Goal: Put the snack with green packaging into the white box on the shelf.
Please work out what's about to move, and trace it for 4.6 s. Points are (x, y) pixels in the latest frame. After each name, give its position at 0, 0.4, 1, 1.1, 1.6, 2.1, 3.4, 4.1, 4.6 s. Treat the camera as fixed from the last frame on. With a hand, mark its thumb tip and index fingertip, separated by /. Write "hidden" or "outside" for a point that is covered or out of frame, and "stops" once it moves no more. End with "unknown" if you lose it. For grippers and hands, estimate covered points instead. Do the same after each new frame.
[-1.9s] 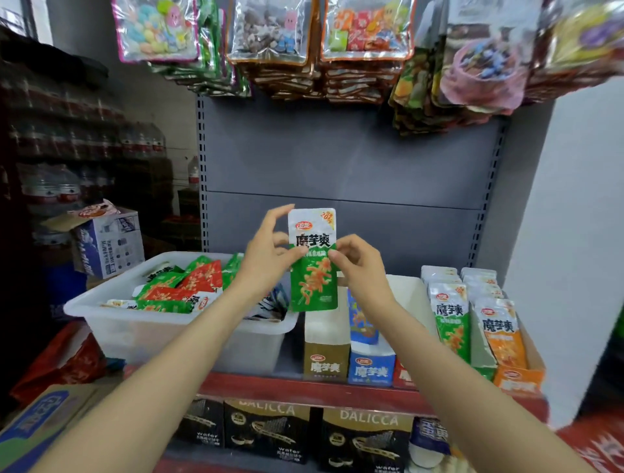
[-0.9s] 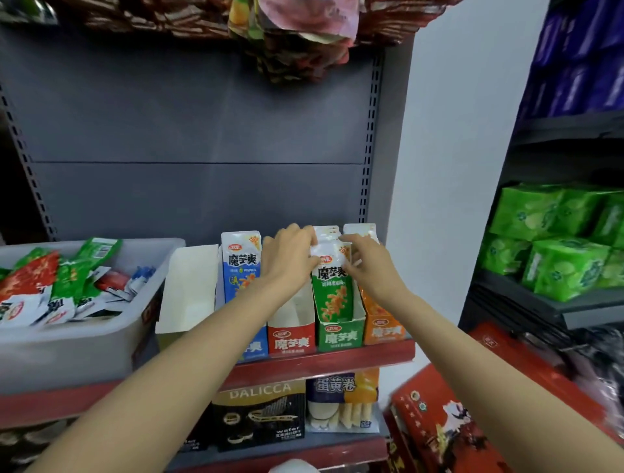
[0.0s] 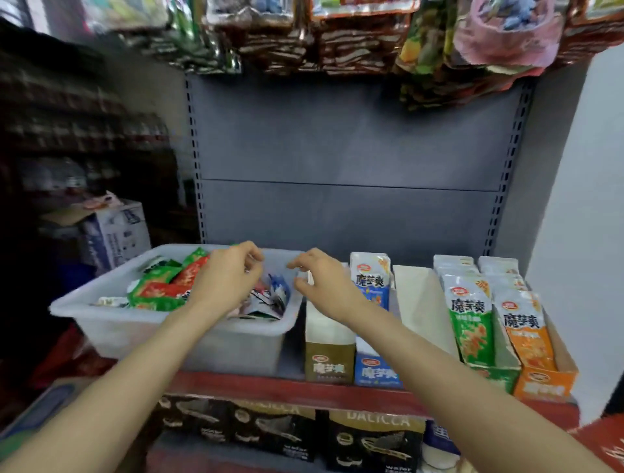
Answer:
green snack packet: hidden (234, 282) (250, 264) (261, 256) (330, 245) (476, 274) (473, 324) stops
green snack packet: hidden hidden hidden hidden hidden hidden hidden (246, 286) (257, 248)
left hand: (255, 263)/(261, 260) (216, 293)/(210, 262) (215, 273)/(214, 267) (219, 257)/(221, 257) (291, 238)/(292, 231) (474, 235)/(476, 238) (212, 291)/(211, 281) (221, 314)/(218, 278) (249, 262)/(246, 252)
right hand: (296, 278)/(288, 263) (227, 282)/(226, 258) (275, 236)/(267, 233) (290, 230)/(284, 223) (354, 256)/(361, 222) (486, 296)/(509, 313) (252, 281)/(251, 274) (262, 272)/(261, 272) (275, 222)/(272, 212)

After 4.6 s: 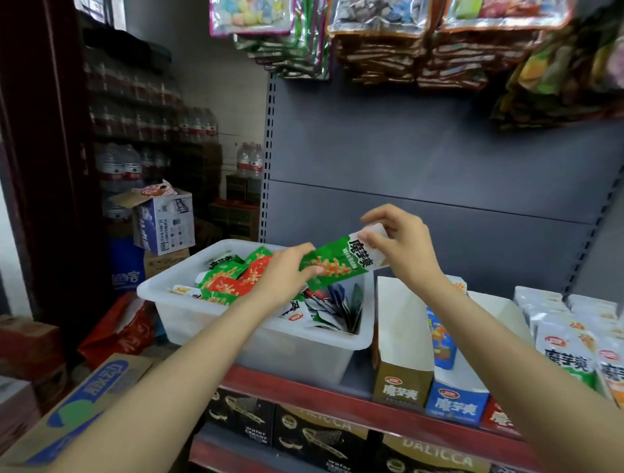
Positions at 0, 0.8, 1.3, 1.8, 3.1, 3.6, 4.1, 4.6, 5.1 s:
green snack packet: (343, 257) outside (607, 372) (613, 394) (613, 394) (613, 394) (613, 394) hidden hidden
green snack packet: (299, 260) (299, 260) (299, 260) (299, 260) (323, 257) (388, 243) (519, 280) (585, 338) (570, 366)
left hand: (324, 269)/(320, 259) (527, 323)/(525, 321) (544, 357)/(523, 343) (508, 312)/(505, 308) (329, 257)/(317, 250) (387, 254)/(383, 239) (493, 258)/(487, 253) (560, 308)/(584, 265) (550, 338)/(562, 309)
right hand: (361, 233)/(361, 223) outside (592, 340)/(580, 314) (525, 320)/(512, 299) (353, 246)/(347, 250) (406, 246)/(401, 249) (518, 298)/(519, 286) (572, 354)/(622, 280) (574, 380)/(571, 324)

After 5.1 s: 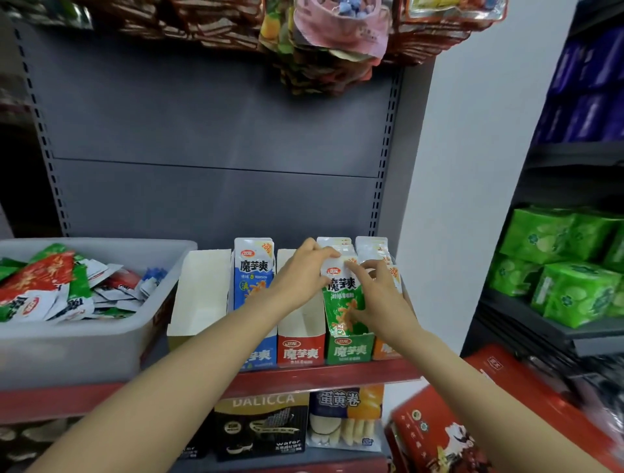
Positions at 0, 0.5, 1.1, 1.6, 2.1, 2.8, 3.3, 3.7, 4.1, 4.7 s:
green snack packet: hidden hidden (84, 294) (90, 297) (92, 254) (202, 234) (353, 252) (349, 291) (343, 308) (343, 308)
left hand: (331, 277)/(340, 250) (182, 251)/(190, 241) (55, 285)/(56, 258) (56, 288)/(54, 262) (84, 262)/(98, 223) (200, 250)/(195, 211) (347, 273)/(343, 252) (337, 273)/(331, 256) (280, 255)/(281, 250) (30, 266)/(15, 246)
right hand: (348, 306)/(344, 261) (218, 255)/(206, 247) (79, 276)/(95, 271) (79, 278)/(96, 273) (118, 228)/(119, 222) (243, 219)/(239, 209) (364, 233)/(368, 222) (353, 271)/(354, 251) (299, 264)/(294, 251) (85, 247)/(90, 238)

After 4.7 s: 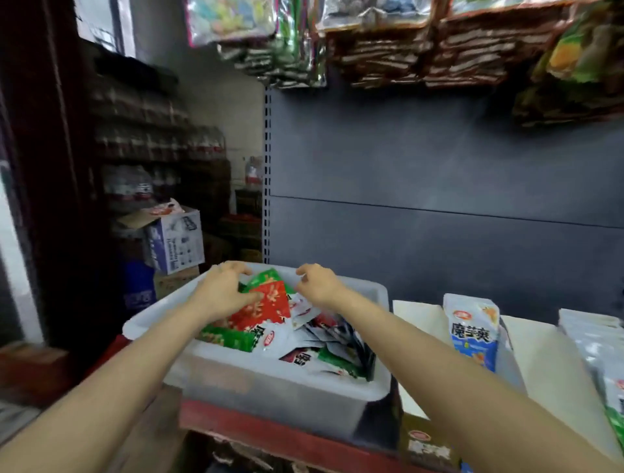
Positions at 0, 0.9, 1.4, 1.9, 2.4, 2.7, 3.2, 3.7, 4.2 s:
green snack packet: (268, 283) (289, 287) (297, 283) (376, 277) outside outside outside outside outside
left hand: (263, 294)/(250, 272) (283, 315)/(270, 282) (289, 301)/(286, 272) (361, 280)/(353, 285) (576, 352)/(560, 335) (589, 384)/(561, 350) (603, 388)/(574, 358) (554, 339)/(562, 331) (295, 296)/(295, 278)
right hand: (300, 282)/(300, 271) (316, 275)/(313, 281) (311, 267)/(312, 271) (390, 256)/(400, 239) outside outside outside (580, 347)/(562, 323) (324, 295)/(332, 287)

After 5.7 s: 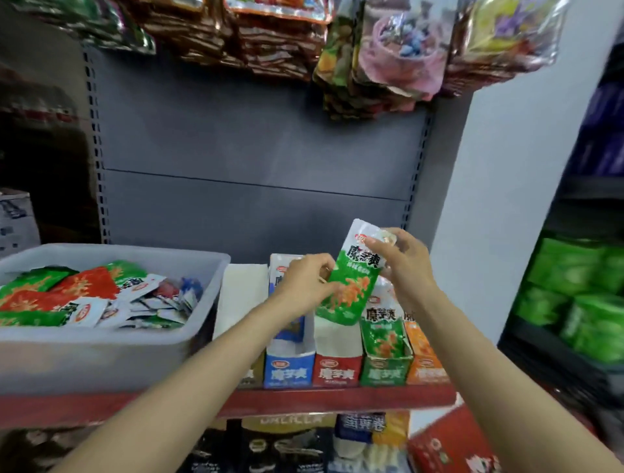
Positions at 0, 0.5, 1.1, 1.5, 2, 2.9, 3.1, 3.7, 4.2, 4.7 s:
green snack packet: (355, 272) (390, 302) (384, 324) (383, 323) (383, 323) (383, 323) (383, 323) (383, 323) hidden hidden
green snack packet: (131, 279) (131, 279) (131, 279) (131, 279) (133, 281) (213, 235) (269, 244) (390, 279) (388, 303) (386, 323)
left hand: (347, 286)/(336, 281) (382, 289)/(373, 283) (351, 286)/(351, 274) (205, 259)/(201, 263) (123, 284)/(134, 263) (197, 245)/(189, 242) (258, 256)/(250, 250) (379, 282)/(373, 276) (376, 275)/(379, 256) (374, 296)/(374, 271)
right hand: (362, 239)/(370, 237) (388, 265)/(396, 265) (362, 288)/(360, 265) (222, 269)/(216, 263) (131, 296)/(154, 274) (232, 217)/(236, 210) (284, 234)/(287, 225) (401, 260)/(404, 248) (395, 295)/(404, 247) (386, 299)/(387, 270)

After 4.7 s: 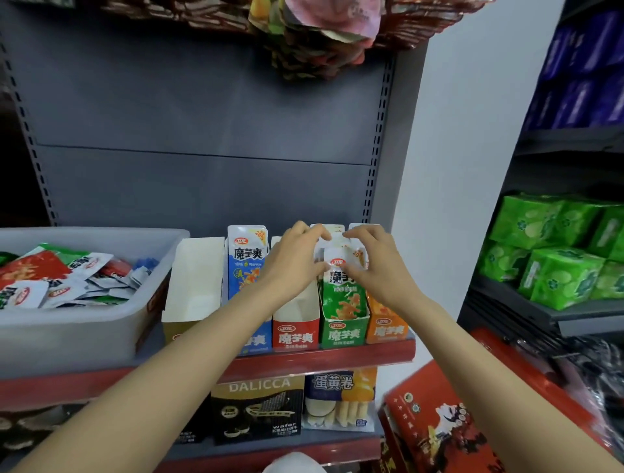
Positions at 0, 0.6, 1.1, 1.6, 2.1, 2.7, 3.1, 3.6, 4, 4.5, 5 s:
green snack packet: (76, 259) (90, 257) (102, 256) (175, 204) (319, 241) (350, 278) (342, 287) (347, 284) stops
green snack packet: hidden hidden hidden hidden hidden hidden hidden hidden hidden (69, 301) (95, 261)
left hand: (329, 260)/(329, 235) (80, 243)/(86, 236) (79, 258)/(82, 228) (131, 219)/(123, 212) (302, 247)/(294, 207) (336, 288)/(332, 270) (334, 281)/(339, 247) (231, 254)/(237, 238) (84, 288)/(96, 274) (73, 306)/(80, 283) (69, 285)/(80, 271)
right hand: (341, 262)/(342, 234) (130, 249)/(129, 231) (103, 249)/(103, 243) (166, 192)/(184, 205) (330, 229)/(325, 221) (362, 270)/(363, 247) (353, 289)/(350, 249) (248, 252)/(240, 237) (112, 286)/(121, 275) (46, 310)/(90, 310) (96, 212)/(125, 236)

